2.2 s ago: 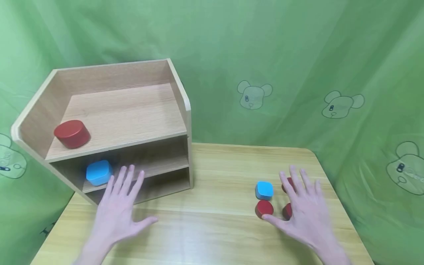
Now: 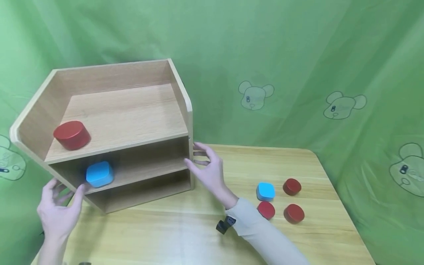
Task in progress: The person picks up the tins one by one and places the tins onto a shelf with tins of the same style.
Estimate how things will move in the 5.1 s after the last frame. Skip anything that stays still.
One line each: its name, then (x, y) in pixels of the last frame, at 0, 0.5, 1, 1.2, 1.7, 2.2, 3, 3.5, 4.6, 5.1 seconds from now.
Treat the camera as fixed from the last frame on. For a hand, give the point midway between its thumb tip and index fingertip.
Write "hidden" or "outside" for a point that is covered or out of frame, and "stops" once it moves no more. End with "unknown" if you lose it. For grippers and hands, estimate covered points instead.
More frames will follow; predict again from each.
wooden three-tier shelf: (119, 134) (119, 134) (119, 133) (118, 133) (127, 134) (142, 132) (174, 128) (187, 126) (201, 126) (202, 126)
left hand: (87, 179) (87, 180) (86, 181) (86, 180) (93, 179) (107, 175) (136, 164) (147, 159) (160, 156) (160, 156)
right hand: (200, 151) (201, 149) (201, 149) (201, 149) (207, 151) (218, 154) (242, 158) (253, 158) (265, 159) (268, 177)

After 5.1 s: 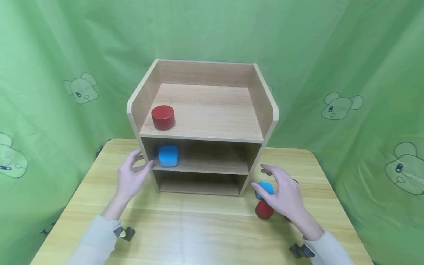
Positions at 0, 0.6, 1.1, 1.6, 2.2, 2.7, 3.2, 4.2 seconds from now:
round red tin: (264, 210) (264, 210) (264, 210) (264, 210) (264, 210) (261, 211) (255, 209) (232, 197)
right hand: (267, 176) (275, 198) (276, 206) (276, 209) (274, 209) (271, 209) (264, 206) (243, 193)

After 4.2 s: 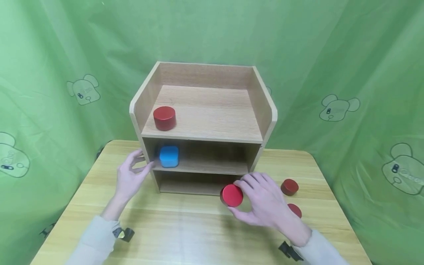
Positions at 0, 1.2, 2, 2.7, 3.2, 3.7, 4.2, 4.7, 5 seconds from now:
round red tin: (232, 195) (206, 153) (198, 127) (190, 121) stops
right hand: (243, 193) (217, 152) (210, 127) (203, 121) (204, 120) (202, 120) (214, 127) (231, 145) (243, 157)

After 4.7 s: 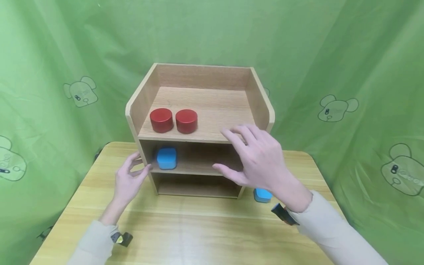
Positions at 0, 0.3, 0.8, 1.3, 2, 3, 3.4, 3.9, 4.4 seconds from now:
right hand: (228, 146) (241, 158) (260, 176) (266, 186) (271, 189) (274, 191) (274, 191) (274, 192) (276, 194)

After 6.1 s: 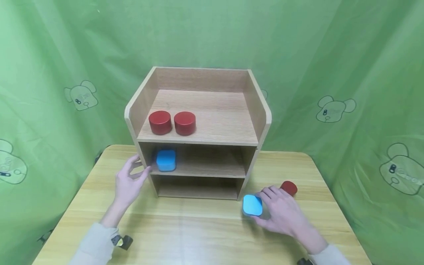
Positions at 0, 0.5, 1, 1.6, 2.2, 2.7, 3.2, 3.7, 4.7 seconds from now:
square blue tin: (252, 205) (240, 207) (229, 206) (213, 197) (199, 190) (192, 178) (189, 171) (188, 169) (187, 163)
right hand: (264, 205) (253, 207) (241, 205) (225, 197) (212, 188) (205, 177) (202, 170) (200, 168) (200, 163)

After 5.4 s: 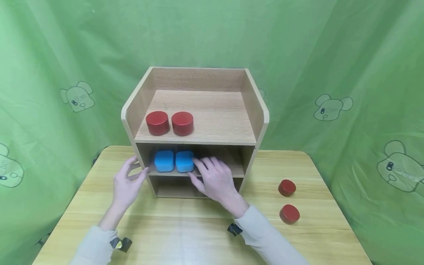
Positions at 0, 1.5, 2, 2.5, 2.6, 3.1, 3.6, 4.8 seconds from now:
right hand: (202, 166) (257, 199) (277, 202) (289, 206) (290, 207) (296, 211) (299, 213) (291, 212)

